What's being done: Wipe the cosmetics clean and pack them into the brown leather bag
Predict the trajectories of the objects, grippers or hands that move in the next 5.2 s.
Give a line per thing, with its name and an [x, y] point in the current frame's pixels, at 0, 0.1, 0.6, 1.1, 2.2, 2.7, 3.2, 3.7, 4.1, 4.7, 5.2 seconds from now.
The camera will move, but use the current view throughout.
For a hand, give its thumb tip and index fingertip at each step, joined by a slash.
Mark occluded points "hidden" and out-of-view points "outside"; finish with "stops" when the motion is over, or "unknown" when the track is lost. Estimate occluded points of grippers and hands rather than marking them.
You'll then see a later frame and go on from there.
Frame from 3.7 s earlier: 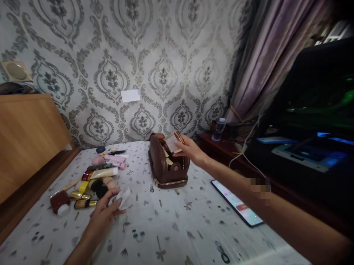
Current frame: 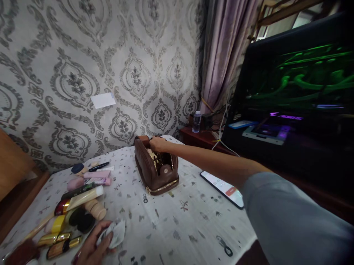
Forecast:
white wipe: [116, 233] [114, 235] [114, 235] [114, 238] [111, 239] [100, 244] [38, 241] [4, 256] [13, 225] [46, 221] [64, 206]
cream tube with white cap: [86, 197] [86, 197] [86, 197] [86, 197] [86, 197] [86, 197] [86, 197] [86, 197] [86, 197] [86, 197] [102, 188]
left hand: [111, 231]/[111, 224] [111, 232]/[112, 225] [111, 231]/[112, 224] [113, 234]/[112, 226] [110, 238]/[110, 229] [100, 240]/[100, 232] [31, 248]/[31, 240] outside [7, 230]/[13, 221] [41, 223]/[50, 217] [82, 205]/[92, 196]
right hand: [150, 150]/[151, 147] [153, 150]/[155, 148] [154, 154]/[155, 149] [158, 162]/[155, 162] unknown

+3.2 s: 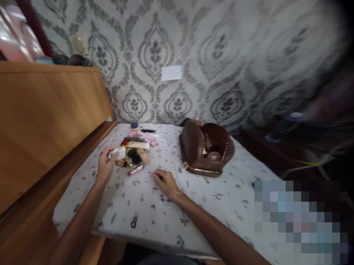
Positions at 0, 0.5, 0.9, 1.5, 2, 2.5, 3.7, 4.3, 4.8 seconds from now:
white wipe: [118, 152] [104, 151] [107, 139] [118, 147] [126, 144] [134, 142] hidden hidden hidden
cream tube with white cap: [138, 145] [138, 145] [138, 145] [138, 145] [149, 146] [150, 149] [150, 149] [152, 147] [151, 144]
dark green tube: [136, 140] [136, 140] [136, 140] [136, 140] [136, 140] [136, 140] [136, 140] [135, 129] [134, 131]
left hand: [117, 153]/[115, 150] [101, 151]/[103, 147] [105, 140]/[107, 137] [115, 146]/[119, 145] [136, 148]/[143, 146] [132, 142]/[137, 140] [147, 148]/[145, 143] [140, 137]/[137, 136] [133, 134]/[131, 132]
right hand: [152, 175]/[153, 182] [150, 176]/[151, 183] [150, 176]/[152, 183] [151, 176]/[151, 182] [151, 176]/[152, 183] [151, 177]/[151, 183] [158, 168]/[155, 166] [151, 153]/[150, 145] [150, 151]/[149, 143]

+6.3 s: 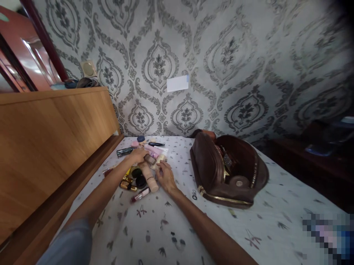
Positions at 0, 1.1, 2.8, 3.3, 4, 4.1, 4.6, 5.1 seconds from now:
white wipe: hidden [173, 187] [164, 199] [167, 205] [158, 187] [160, 191] [168, 195] [174, 206]
foundation bottle with black cap: [149, 159] hidden [171, 203] [171, 204] [168, 213] [167, 215] [175, 204] [177, 202]
left hand: [144, 158]/[149, 155] [175, 202]/[180, 196] [163, 186]/[165, 183] [164, 194]/[171, 182] [154, 183]/[153, 181] [158, 188]/[159, 185] [170, 199]/[169, 195] [173, 209]/[176, 205]
right hand: [157, 170]/[155, 165] [165, 208]/[165, 202] [172, 203]/[167, 198] [170, 202]/[167, 199] [168, 207]/[165, 201] [167, 209]/[163, 202] [177, 198]/[173, 195] [178, 196]/[175, 197]

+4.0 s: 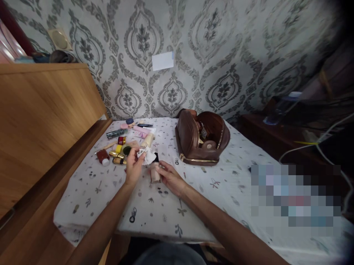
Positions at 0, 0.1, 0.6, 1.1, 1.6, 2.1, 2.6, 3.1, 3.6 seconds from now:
white wipe: [147, 155] [149, 158] [156, 160] [160, 166] [158, 163] [153, 157] [163, 176] [159, 168] [166, 182]
foundation bottle with black cap: [155, 169] [154, 171] [160, 162] [162, 161] [164, 161] [164, 166] [167, 160] [168, 162] [178, 156]
left hand: [144, 152]/[142, 151] [147, 156]/[148, 153] [157, 163]/[156, 160] [159, 167]/[161, 166] [156, 164]/[159, 162] [152, 158]/[154, 154] [162, 175]/[166, 173] [159, 168]/[162, 165] [164, 181]/[167, 180]
right hand: [155, 166]/[153, 165] [154, 168]/[152, 165] [162, 160]/[160, 159] [163, 159]/[161, 161] [165, 157]/[164, 157] [162, 158]/[161, 158] [169, 154]/[168, 158] [169, 153]/[167, 156] [179, 149]/[176, 147]

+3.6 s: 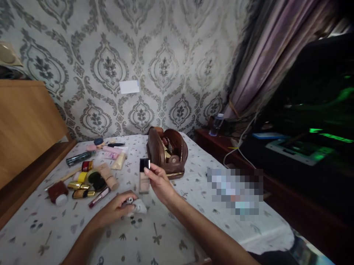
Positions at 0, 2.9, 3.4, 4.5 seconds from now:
white wipe: [137, 206] [141, 205] [127, 188] hidden
left hand: [134, 206]/[138, 204] [136, 204]/[140, 200] [129, 187]/[133, 181] [88, 158]/[85, 166]
right hand: [144, 169]/[142, 167] [177, 146]/[175, 142] [132, 193]/[130, 197] [115, 202]/[116, 201]

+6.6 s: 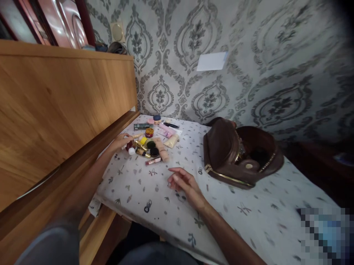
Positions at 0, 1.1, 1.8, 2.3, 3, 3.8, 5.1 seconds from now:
white wipe: hidden [176, 167] [163, 170] [164, 171] [176, 173] [180, 173] [182, 172]
dark red bottle with white cap: [130, 146] [176, 177] [174, 173] [176, 171] [184, 169] [187, 171] [186, 168]
left hand: [135, 138]/[134, 140] [172, 159]/[179, 161] [165, 166]/[167, 160] [163, 171]/[168, 167] [169, 169]/[176, 167] [174, 170]/[180, 168] [172, 172]/[179, 167]
right hand: [173, 175]/[168, 170] [174, 180]/[173, 175] [179, 173]/[180, 168] [184, 169]/[184, 163] [187, 168]/[189, 168] [188, 167]/[189, 171] [186, 170]/[184, 163]

